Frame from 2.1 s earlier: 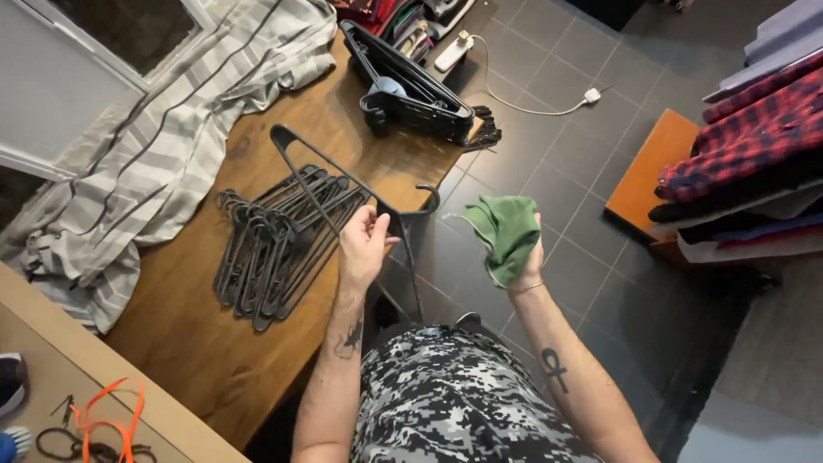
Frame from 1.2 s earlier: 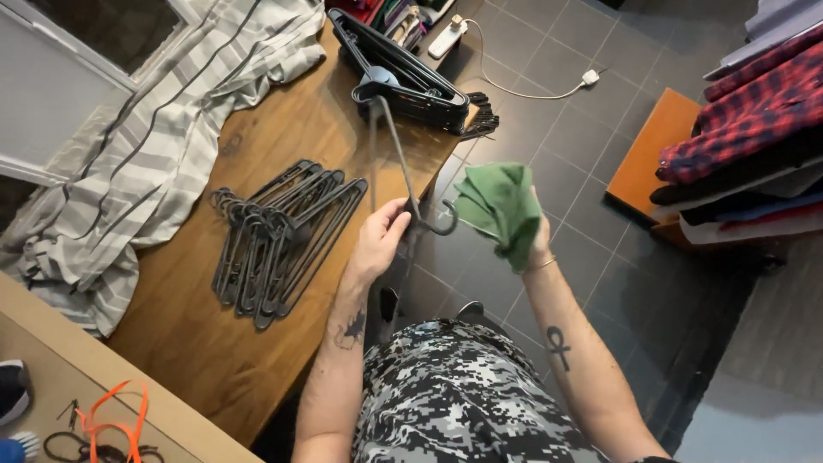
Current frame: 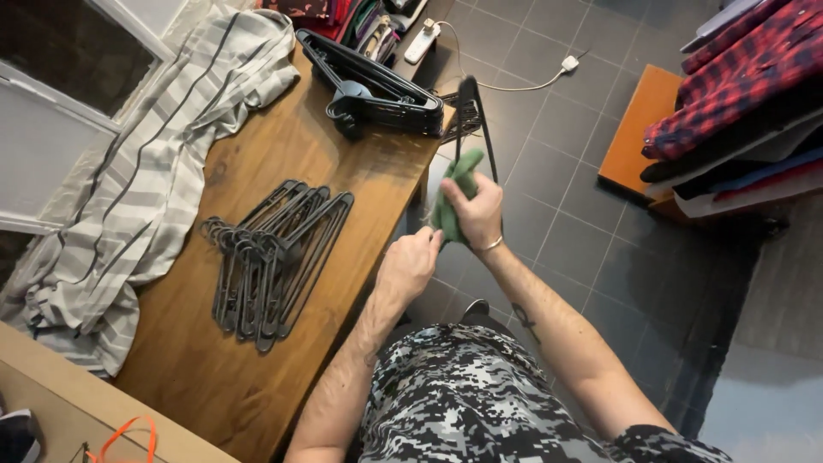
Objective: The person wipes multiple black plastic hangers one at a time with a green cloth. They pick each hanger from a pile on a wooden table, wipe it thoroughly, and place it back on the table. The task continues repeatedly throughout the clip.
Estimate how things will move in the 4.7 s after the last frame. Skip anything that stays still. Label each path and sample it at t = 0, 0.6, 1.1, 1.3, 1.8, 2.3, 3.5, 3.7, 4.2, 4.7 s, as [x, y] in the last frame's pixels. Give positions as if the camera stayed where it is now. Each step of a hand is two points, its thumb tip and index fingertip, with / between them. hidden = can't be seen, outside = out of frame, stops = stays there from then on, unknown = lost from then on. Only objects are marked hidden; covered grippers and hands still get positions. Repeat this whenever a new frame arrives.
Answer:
green cloth: [455, 193] [449, 207] [418, 202] [423, 208] [436, 204] [488, 174] [569, 177] [584, 175] [493, 205] [474, 210]
black plastic hanger: [471, 180] [465, 181] [440, 196] [437, 208] [401, 225] [386, 250] [498, 219] [507, 214] [496, 190] [482, 194]
left hand: [438, 233]/[428, 251] [435, 227]/[425, 246] [414, 225]/[416, 250] [403, 227]/[418, 242] [383, 231]/[382, 243] [332, 221]/[334, 248] [436, 193]/[431, 230] [428, 200]/[415, 226] [381, 186]/[385, 219] [408, 183]/[407, 220]
right hand: [444, 182]/[457, 195] [435, 192]/[451, 213] [418, 178]/[423, 193] [431, 179]/[428, 196] [450, 165]/[444, 187] [505, 151]/[491, 151] [617, 166]/[597, 180] [635, 180]/[608, 169] [522, 192]/[512, 189] [501, 192]/[489, 196]

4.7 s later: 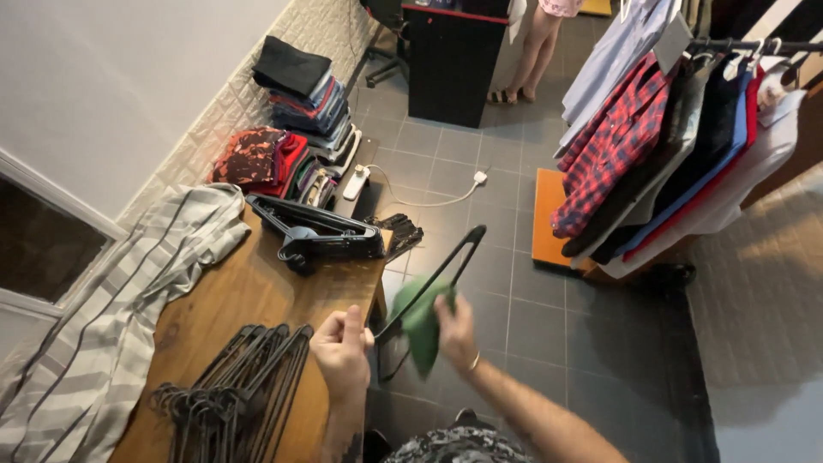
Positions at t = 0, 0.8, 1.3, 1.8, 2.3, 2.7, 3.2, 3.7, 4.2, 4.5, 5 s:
green cloth: [420, 318] [391, 363] [408, 373] [469, 285] [485, 284] [430, 292] [413, 332] [404, 342] [426, 308] [416, 312] [417, 315]
black plastic hanger: [419, 302] [378, 301] [310, 292] [380, 286] [402, 289] [422, 277] [427, 301] [426, 302] [434, 276] [437, 285] [429, 291]
left hand: [354, 307]/[360, 340] [271, 312]/[292, 336] [223, 332]/[247, 345] [361, 332]/[370, 327] [414, 340]/[413, 344] [425, 335]/[428, 346] [394, 340]/[377, 368] [384, 335]/[373, 366] [407, 326]/[402, 354] [412, 332]/[409, 365] [409, 341]/[405, 370]
right hand: [439, 297]/[431, 302] [399, 350]/[393, 345] [408, 357]/[401, 346] [491, 267]/[483, 262] [513, 268]/[503, 262] [442, 274]/[435, 275] [417, 325]/[415, 324] [411, 335]/[398, 318] [434, 296]/[433, 295] [430, 285]/[431, 305] [420, 291]/[422, 301]

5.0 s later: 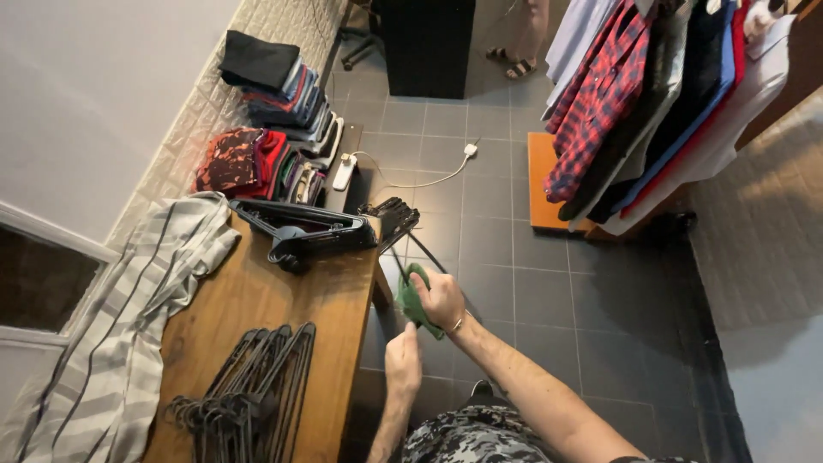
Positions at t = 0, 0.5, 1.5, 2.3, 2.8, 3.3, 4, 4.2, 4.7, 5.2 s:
green cloth: [415, 298] [424, 306] [410, 323] [444, 316] [418, 279] [415, 284] [426, 313] [455, 272] [495, 356] [499, 339]
black plastic hanger: [424, 273] [393, 272] [343, 291] [344, 298] [432, 304] [412, 343] [405, 351] [408, 342] [337, 303] [386, 297]
left hand: [410, 325]/[410, 354] [373, 320]/[378, 349] [311, 338]/[322, 368] [321, 345]/[325, 378] [401, 338]/[393, 374] [386, 364]/[377, 394] [378, 356]/[375, 383] [369, 366]/[363, 394] [318, 347]/[322, 375] [359, 334]/[362, 358]
right hand: [414, 275]/[419, 284] [422, 290]/[421, 295] [423, 331]/[409, 323] [433, 294]/[437, 297] [424, 259]/[429, 267] [426, 289]/[424, 280] [427, 315]/[427, 302] [460, 250]/[461, 254] [475, 344]/[464, 334] [480, 317]/[465, 314]

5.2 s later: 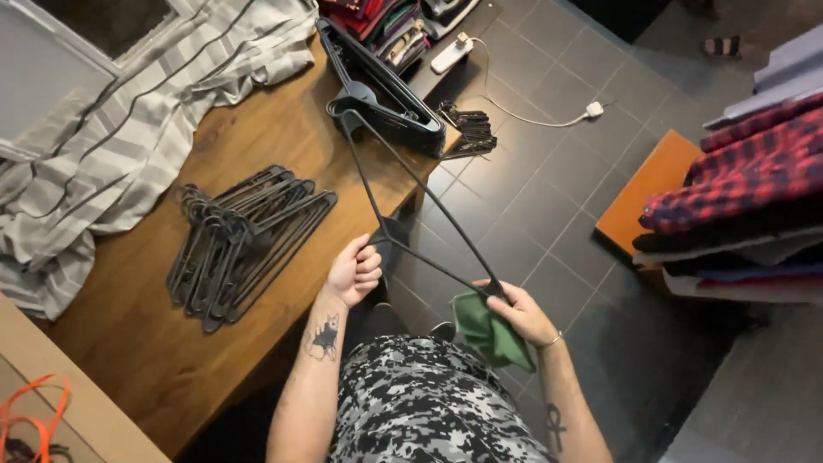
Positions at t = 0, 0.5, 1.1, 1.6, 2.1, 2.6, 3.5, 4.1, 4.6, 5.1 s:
green cloth: [490, 329] [468, 225] [443, 175] [446, 178] [467, 198] [487, 227] [435, 291] [383, 315] [431, 331] [424, 298]
black plastic hanger: [411, 216] [395, 127] [378, 89] stops
black plastic hanger: [267, 255] [267, 255] [267, 255] [267, 255] [267, 255] [267, 255] [267, 255] [275, 257] [263, 274] [361, 309]
left hand: [366, 236]/[356, 259] [352, 150]/[352, 144] [341, 104]/[339, 97] [344, 111]/[339, 102] [341, 115]/[326, 104] [339, 251]/[338, 242] [303, 261]/[296, 253] [293, 248]/[294, 249] [281, 250]/[287, 256] [396, 307]/[411, 305]
right hand: [486, 299]/[474, 285] [478, 185]/[475, 185] [450, 135]/[446, 144] [442, 140]/[443, 148] [465, 168]/[460, 178] [466, 235]/[460, 239] [422, 295]/[413, 288] [380, 305]/[376, 294] [433, 324]/[426, 306] [448, 311]/[447, 296]

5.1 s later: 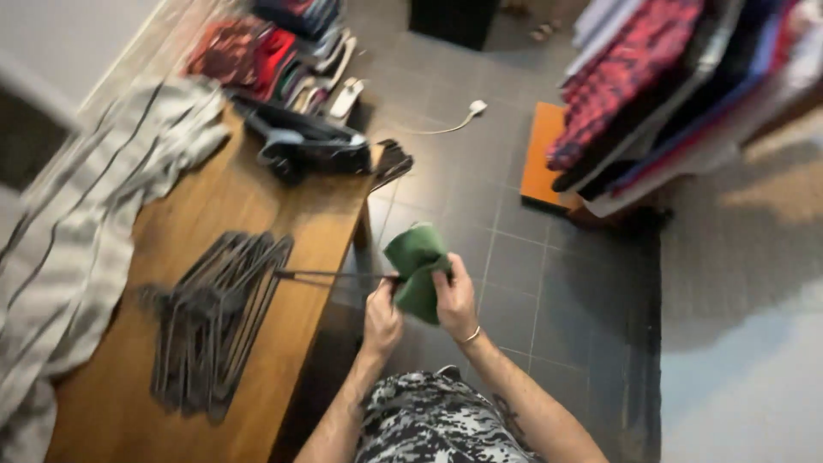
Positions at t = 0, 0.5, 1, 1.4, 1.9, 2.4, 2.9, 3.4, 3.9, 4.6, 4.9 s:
green cloth: [417, 268] [440, 285] [477, 252] [451, 256] [451, 257] [453, 256] [497, 260] [451, 256] [443, 256] [454, 337] [408, 293]
black plastic hanger: [373, 275] [436, 278] [393, 255] [407, 251] [405, 265] [413, 268] [391, 259] [408, 258] [441, 276] [439, 316] [435, 309]
left hand: [397, 283]/[408, 279] [418, 292]/[422, 293] [403, 268]/[402, 267] [425, 265]/[430, 268] [422, 270]/[432, 269] [425, 269]/[428, 273] [407, 258]/[414, 265] [423, 261]/[427, 270] [461, 256]/[435, 268] [472, 307]/[446, 321] [471, 316]/[448, 322]
right hand: [441, 268]/[434, 259] [456, 296]/[455, 293] [505, 242]/[490, 242] [453, 260]/[457, 257] [443, 259]/[445, 260] [437, 263]/[443, 264] [521, 246]/[511, 238] [433, 278]/[440, 268] [434, 289]/[446, 284] [437, 297]/[437, 315] [425, 287]/[414, 303]

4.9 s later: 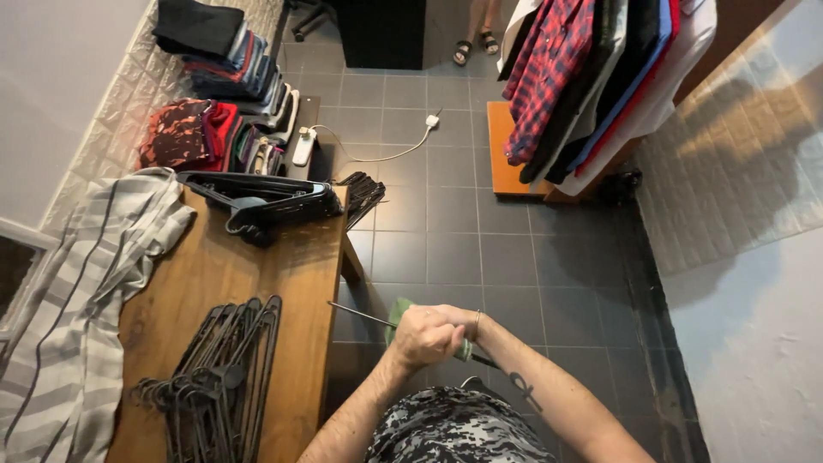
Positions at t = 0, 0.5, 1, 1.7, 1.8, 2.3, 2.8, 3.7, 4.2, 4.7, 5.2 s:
green cloth: [404, 319] [409, 313] [425, 301] [448, 316] [471, 298] [456, 290] [485, 278] [454, 292] [454, 281] [465, 298] [425, 297]
black plastic hanger: [418, 333] [410, 324] [422, 304] [400, 318] [393, 312] [404, 283] [451, 304] [438, 272] [423, 261] [479, 284] [437, 298]
left hand: [462, 327]/[443, 339] [469, 330]/[451, 341] [466, 345]/[446, 358] [417, 315]/[402, 332] [381, 299]/[369, 322] [354, 279]/[369, 308] [444, 323]/[437, 356] [431, 311]/[424, 337] [428, 308]/[420, 324] [451, 330]/[448, 350] [419, 316]/[419, 332]
right hand: [418, 308]/[412, 327] [415, 321]/[410, 324] [411, 308]/[432, 322] [438, 312]/[454, 317] [462, 287]/[473, 305] [476, 279]/[457, 279] [501, 247]/[495, 263] [464, 290]/[460, 275] [460, 292]/[463, 270] [466, 279]/[470, 280] [425, 312]/[428, 311]

